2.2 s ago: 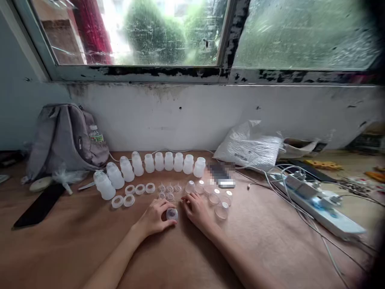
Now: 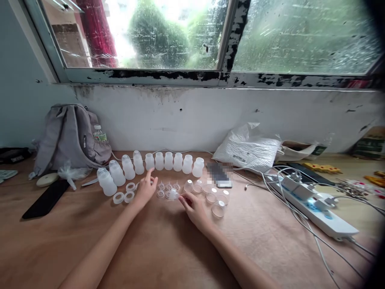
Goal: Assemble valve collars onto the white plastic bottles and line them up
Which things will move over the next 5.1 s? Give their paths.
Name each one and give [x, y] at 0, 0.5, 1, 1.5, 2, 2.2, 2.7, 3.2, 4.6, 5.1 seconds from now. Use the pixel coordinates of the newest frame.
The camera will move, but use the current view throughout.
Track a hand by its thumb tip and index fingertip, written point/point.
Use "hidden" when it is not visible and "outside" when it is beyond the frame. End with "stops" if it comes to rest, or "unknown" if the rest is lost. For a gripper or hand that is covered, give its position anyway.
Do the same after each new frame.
white plastic bottle: [150, 162] [153, 162] [163, 201] [163, 203] [164, 205] [165, 207] [167, 206] [160, 199] [163, 211] [171, 207]
white collar ring: [173, 195] [178, 189] [180, 190] [174, 197] [174, 199] [175, 200] [176, 198] [168, 191] [176, 207] [181, 198]
clear silicone nipple valve: [177, 196] [183, 190] [185, 191] [181, 197] [181, 199] [182, 198] [182, 194] [174, 186] [183, 205] [186, 195]
clear plastic cap: [189, 186] [189, 186] [189, 186] [189, 186] [189, 186] [189, 186] [189, 186] [187, 191] [182, 205] [185, 195]
left hand: [156, 178]/[155, 170] [153, 162]/[152, 161] [168, 205]/[162, 190] [164, 206]/[166, 193] [167, 211]/[168, 194] [170, 214]/[170, 197] [174, 211]/[173, 198] [165, 202]/[165, 193] [171, 218]/[168, 207] [173, 213]/[174, 197]
right hand: [180, 197]/[182, 204] [186, 193]/[182, 193] [187, 191]/[186, 191] [184, 196]/[183, 200] [178, 204]/[177, 189] [175, 204]/[174, 198] [177, 200]/[175, 193] [189, 190]/[186, 180] [184, 196]/[188, 205] [188, 191]/[184, 191]

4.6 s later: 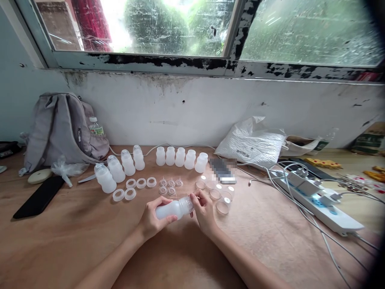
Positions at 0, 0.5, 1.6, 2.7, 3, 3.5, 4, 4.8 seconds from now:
white plastic bottle: [168, 210] [177, 205] [162, 169] [152, 159] stops
white collar ring: [183, 206] [188, 197] [158, 158] [150, 150] stops
white collar ring: [151, 182] [151, 182] [151, 182] [151, 182] [155, 183] [164, 183] [178, 202] [177, 203]
clear silicone nipple valve: [189, 204] [193, 193] hidden hidden hidden hidden hidden hidden
clear silicone nipple valve: [171, 191] [171, 191] [171, 191] [171, 191] [171, 191] [174, 201] stops
clear plastic cap: [188, 204] [192, 194] [157, 152] [149, 147] stops
left hand: [177, 217]/[173, 205] [178, 213]/[179, 195] [159, 155]/[156, 151] [152, 147]/[150, 139] [157, 178]/[157, 174] [167, 187]/[165, 180] [181, 208]/[181, 196] [179, 205]/[180, 198]
right hand: [190, 194]/[194, 203] [195, 189]/[190, 189] [194, 187]/[189, 191] [187, 192]/[185, 197] [181, 194]/[178, 192] [179, 204]/[176, 199] [184, 202]/[179, 197] [189, 198]/[183, 196]

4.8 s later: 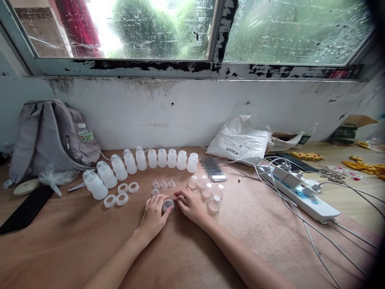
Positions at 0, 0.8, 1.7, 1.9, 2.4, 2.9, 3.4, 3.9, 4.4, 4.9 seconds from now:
white plastic bottle: [152, 159] [152, 159] [152, 159] [152, 159] [152, 159] [152, 159] [152, 159] [154, 160] [159, 211] [161, 207]
white collar ring: [168, 205] [173, 200] [173, 207] [173, 208] [170, 203] [163, 205] [172, 193] [175, 191] [171, 195] [174, 195]
clear silicone nipple valve: [168, 204] [173, 199] [172, 206] [173, 206] [170, 202] [168, 204] [177, 194] stops
left hand: [170, 207]/[172, 199] [170, 205]/[171, 199] [169, 213]/[172, 209] [170, 213]/[172, 210] [167, 208]/[169, 203] [161, 198]/[167, 201] [166, 182]/[164, 176] [155, 157]/[155, 156] [158, 208]/[160, 202] [163, 209]/[163, 197]
right hand: [180, 199]/[174, 197] [175, 202]/[176, 202] [176, 208]/[177, 207] [177, 208]/[177, 206] [171, 206]/[170, 203] [171, 204]/[174, 211] [180, 195]/[181, 202] [182, 193]/[182, 197] stops

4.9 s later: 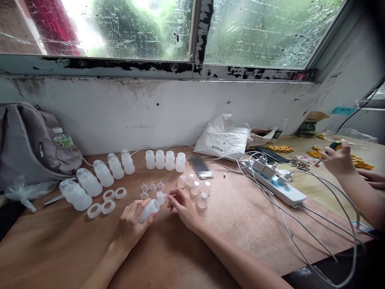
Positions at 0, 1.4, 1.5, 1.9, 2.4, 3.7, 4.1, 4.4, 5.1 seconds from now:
white plastic bottle: [149, 211] [150, 212] [150, 213] [149, 213] [148, 214] [150, 216] [151, 216] [153, 219] [150, 219]
white collar ring: [161, 197] [158, 206] [159, 207] [156, 206] [156, 209] [157, 210] [160, 210] [161, 214] [159, 213]
clear silicone nipple valve: [166, 196] [163, 203] hidden hidden hidden hidden hidden hidden hidden
left hand: [152, 213]/[150, 201] [153, 215]/[152, 202] [154, 215]/[153, 203] [152, 214]/[152, 202] [153, 215]/[153, 205] [155, 217]/[155, 203] [156, 220]/[155, 205] [159, 225]/[157, 207] [158, 222]/[156, 207]
right hand: [169, 196]/[170, 197] [163, 202]/[165, 202] [165, 201]/[167, 203] [163, 206]/[161, 201] [163, 211]/[161, 206] [162, 207]/[161, 206] [163, 206]/[164, 208] [164, 203]/[170, 216] [163, 208]/[168, 213]

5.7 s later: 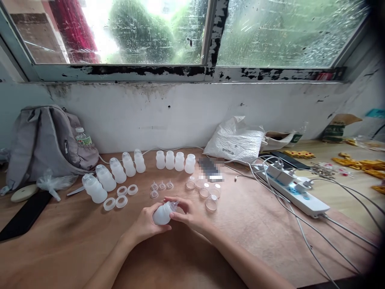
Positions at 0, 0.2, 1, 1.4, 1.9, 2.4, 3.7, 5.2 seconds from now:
white plastic bottle: [161, 216] [161, 220] [162, 209] [160, 208] [162, 210] [162, 210] [158, 176] [149, 161]
white collar ring: [169, 209] [170, 209] [168, 202] [167, 201] [170, 202] [168, 203] [155, 166] [148, 154]
white collar ring: [132, 189] [132, 189] [132, 189] [132, 189] [132, 189] [132, 189] [132, 189] [153, 188]
clear silicone nipple valve: [170, 185] [170, 185] [170, 185] [170, 185] [170, 185] [170, 185] [170, 185] [168, 201]
clear plastic cap: [191, 183] [191, 183] [189, 187] [179, 192] [175, 199] [173, 201] [154, 160] [147, 151]
left hand: [169, 227]/[169, 208] [172, 226]/[172, 214] [166, 212]/[162, 199] [164, 213]/[160, 199] [166, 216]/[163, 199] [167, 215]/[163, 199] [158, 163]/[156, 157] [155, 191]/[153, 183]
right hand: [171, 215]/[166, 199] [170, 216]/[166, 201] [187, 188]/[188, 178] [183, 191]/[181, 185] [178, 198]/[175, 192] [174, 199]/[171, 193] [180, 196]/[178, 188] [170, 201]/[168, 197]

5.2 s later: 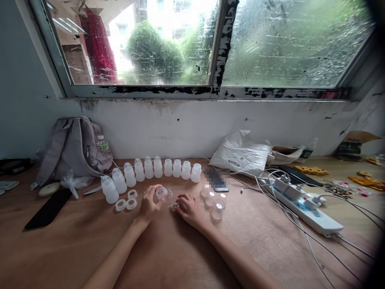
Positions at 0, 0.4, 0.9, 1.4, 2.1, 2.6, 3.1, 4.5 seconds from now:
white plastic bottle: [168, 168] [168, 168] [168, 168] [168, 168] [168, 168] [168, 168] [168, 168] [179, 208]
white collar ring: [161, 193] [175, 207] [175, 208] [177, 208] [178, 208] [179, 208] [156, 193] [168, 202]
clear silicone nipple valve: [174, 206] [175, 207] [175, 208] [177, 208] [178, 207] [175, 206] [152, 194] [163, 202]
left hand: [164, 194]/[162, 187] [178, 214]/[177, 200] [176, 208]/[178, 205] [172, 206]/[173, 201] [175, 213]/[180, 208] [176, 207]/[175, 201] [153, 192]/[154, 191] [165, 200]/[165, 200]
right hand: [177, 206]/[175, 202] [183, 201]/[180, 198] [188, 208]/[179, 201] [180, 209]/[180, 208] [181, 209]/[183, 207] [177, 205]/[180, 206] [171, 170]/[169, 162] [180, 211]/[174, 196]

